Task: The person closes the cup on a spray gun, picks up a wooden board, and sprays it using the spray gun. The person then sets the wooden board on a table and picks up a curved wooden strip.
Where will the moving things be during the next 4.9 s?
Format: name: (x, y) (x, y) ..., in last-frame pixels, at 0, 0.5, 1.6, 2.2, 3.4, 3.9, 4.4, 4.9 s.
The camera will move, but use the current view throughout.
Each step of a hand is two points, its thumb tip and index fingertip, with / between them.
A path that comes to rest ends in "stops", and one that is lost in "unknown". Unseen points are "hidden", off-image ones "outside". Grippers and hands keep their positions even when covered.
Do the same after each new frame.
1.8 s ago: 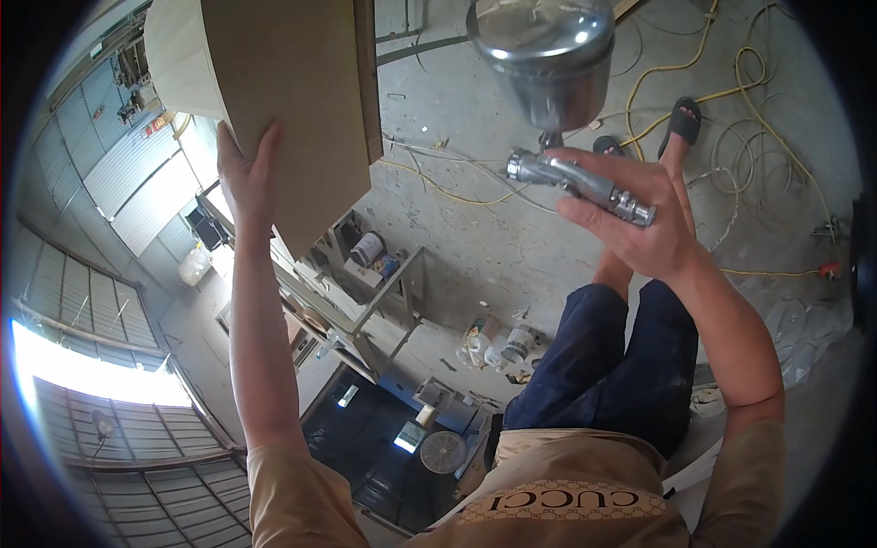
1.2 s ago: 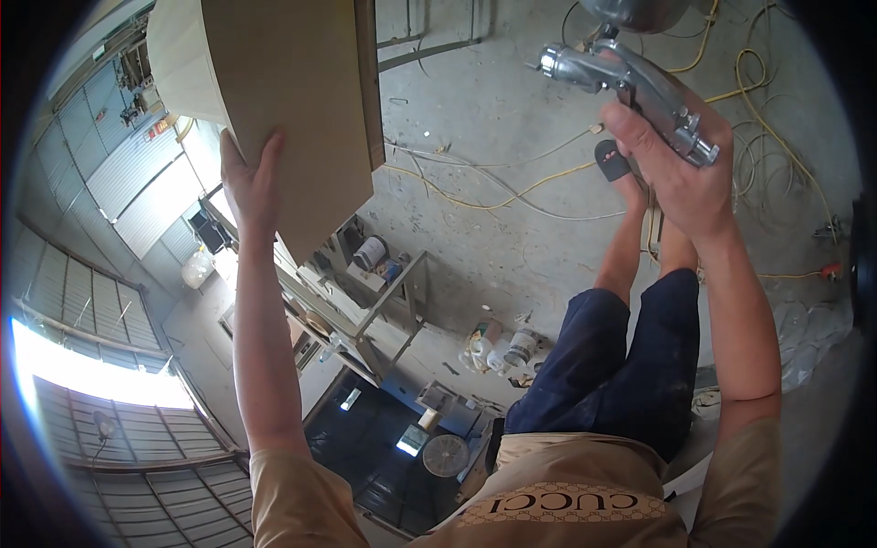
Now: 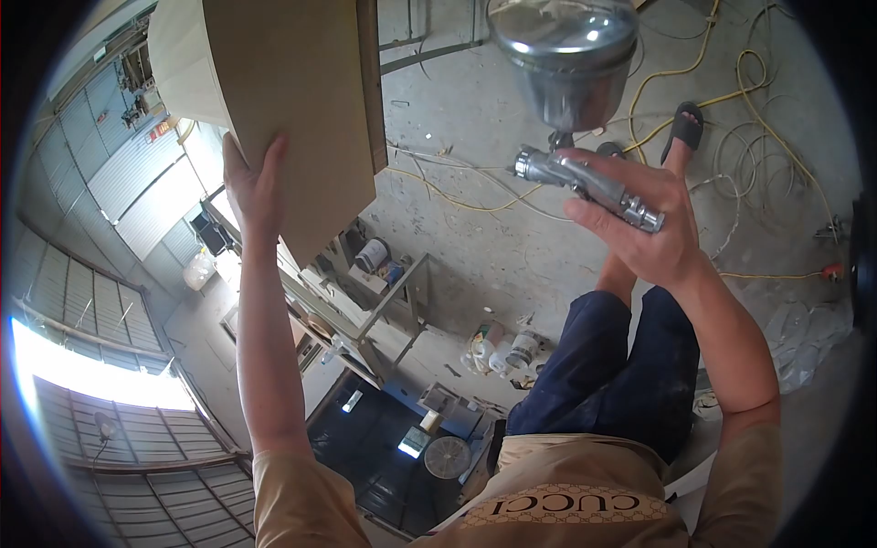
metal spray gun with cup: (573, 159) (551, 204) (627, 50) outside (668, 5) (609, 131) (618, 97) (588, 165)
rectangular wooden board: (295, 103) (295, 104) (290, 88) (289, 76) stops
right hand: (571, 209)/(569, 154) (557, 250)/(548, 203) (620, 101)/(612, 46) outside (663, 46)/(651, 1) (612, 187)/(606, 121) (617, 149)/(610, 89) (592, 227)/(580, 170)

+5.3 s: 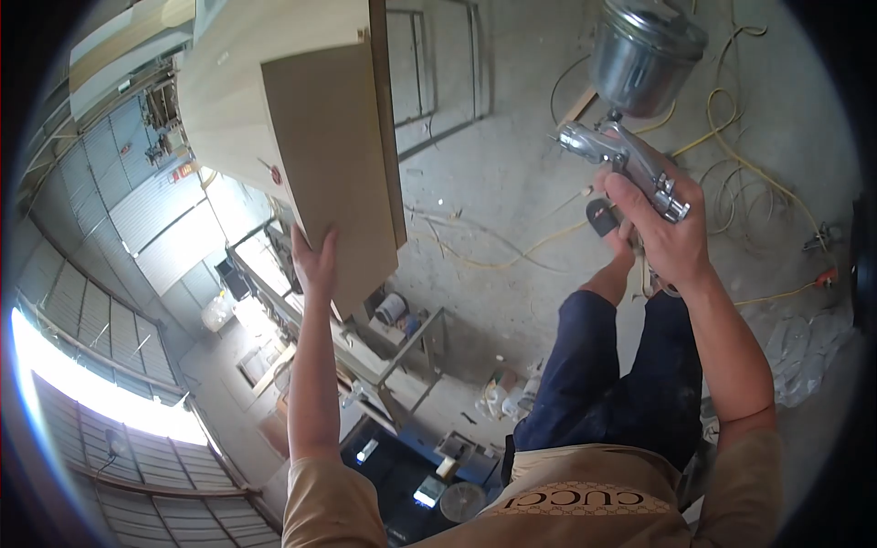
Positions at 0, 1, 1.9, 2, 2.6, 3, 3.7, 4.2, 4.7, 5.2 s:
metal spray gun with cup: (619, 140) (699, 34) (722, 18) (721, 18) (715, 12) (704, 6) outside outside outside hidden
rectangular wooden board: (333, 171) (295, 45) outside outside outside outside outside outside stops
left hand: (331, 229)/(303, 215) (278, 87)/(273, 90) (288, 10)/(277, 21) stops
right hand: (611, 180)/(612, 132) (693, 61)/(685, 39) (722, 35)/(709, 25) (721, 35)/(707, 26) (715, 28)/(699, 19) (706, 22)/(692, 14) (687, 7)/(676, 1) outside outside unknown

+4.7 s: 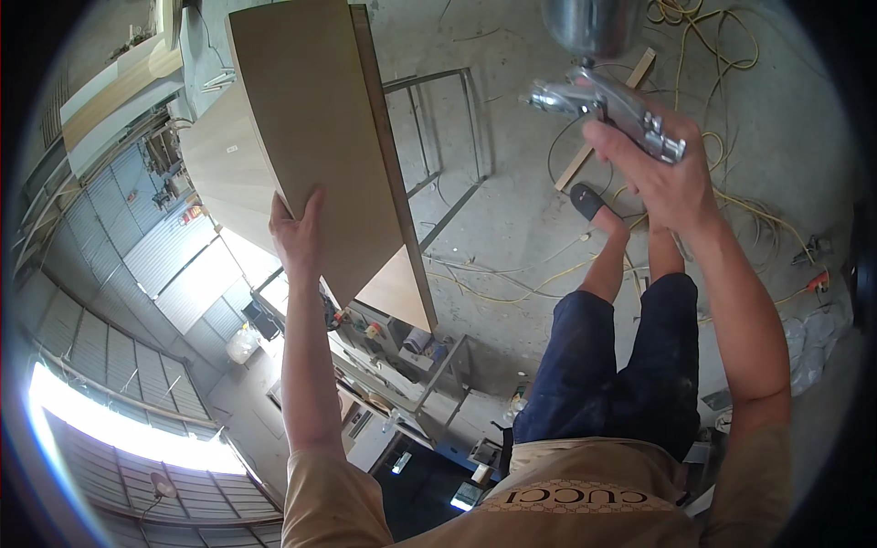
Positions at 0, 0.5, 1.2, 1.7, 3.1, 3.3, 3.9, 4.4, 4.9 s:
metal spray gun with cup: (595, 90) (606, 16) (612, 43) (614, 23) (579, 173) (586, 124) (600, 34) (603, 37) (585, 111)
right hand: (588, 132)/(587, 93) (588, 33)/(588, 37) (600, 82)/(599, 76) (604, 47)/(601, 54) (580, 214)/(571, 172) (582, 167)/(581, 127) (579, 51)/(582, 56) (585, 64)/(588, 67) (579, 150)/(577, 114)

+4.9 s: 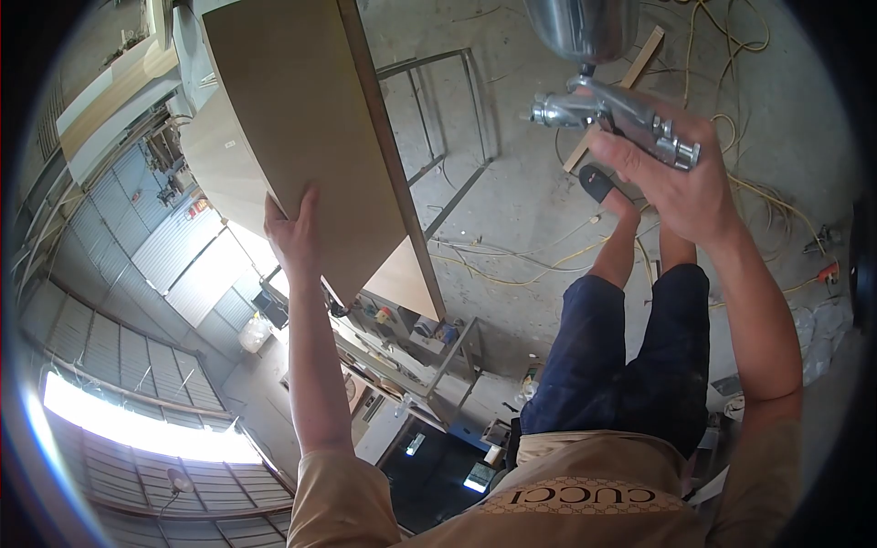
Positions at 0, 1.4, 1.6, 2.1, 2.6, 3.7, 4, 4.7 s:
metal spray gun with cup: (600, 99) (607, 159) (588, 204) (611, 70) outside (582, 155) (565, 225) (618, 190)
rectangular wooden board: (310, 138) (313, 141) (313, 142) (312, 141) (309, 140) (309, 139) (313, 144) (327, 145)
right hand: (594, 143)/(590, 101) (607, 208)/(602, 151) (596, 249)/(589, 197) (607, 114)/(597, 80) outside (583, 203)/(579, 155) (573, 271)/(565, 232) (624, 236)/(617, 197)

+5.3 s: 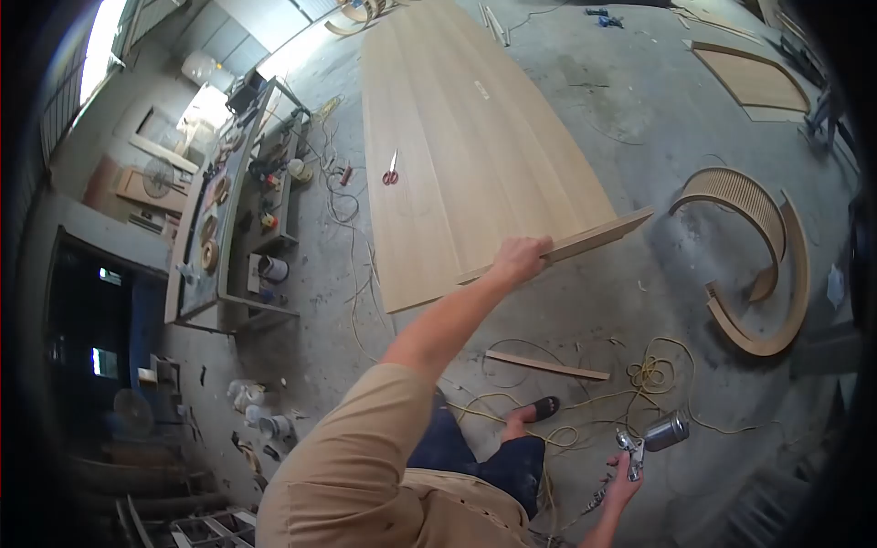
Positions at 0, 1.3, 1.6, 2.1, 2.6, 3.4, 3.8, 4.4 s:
metal spray gun with cup: (641, 445) (304, 269) (288, 228) (277, 171) (260, 158) (240, 154) (249, 153) (277, 133)
rectangular wooden board: (562, 248) (248, 379) (231, 350) (208, 296) (207, 292) stops
curved wooden strip loop: (208, 229) (208, 229) (208, 229) (208, 229) (208, 229) (208, 229) (209, 231) (196, 186)
left hand: (547, 257)/(542, 250) (247, 394)/(248, 396) (232, 365)/(230, 371) (208, 303)/(208, 310) (199, 296)/(207, 309) (204, 243)/(198, 244) (213, 239)/(215, 237) (193, 187)/(192, 189)
right hand: (625, 454)/(621, 455) (299, 282)/(310, 282) (282, 241)/(291, 242) (272, 180)/(281, 182) (258, 166)/(263, 169) (236, 160)/(243, 160) (244, 164)/(252, 159) (271, 140)/(277, 140)

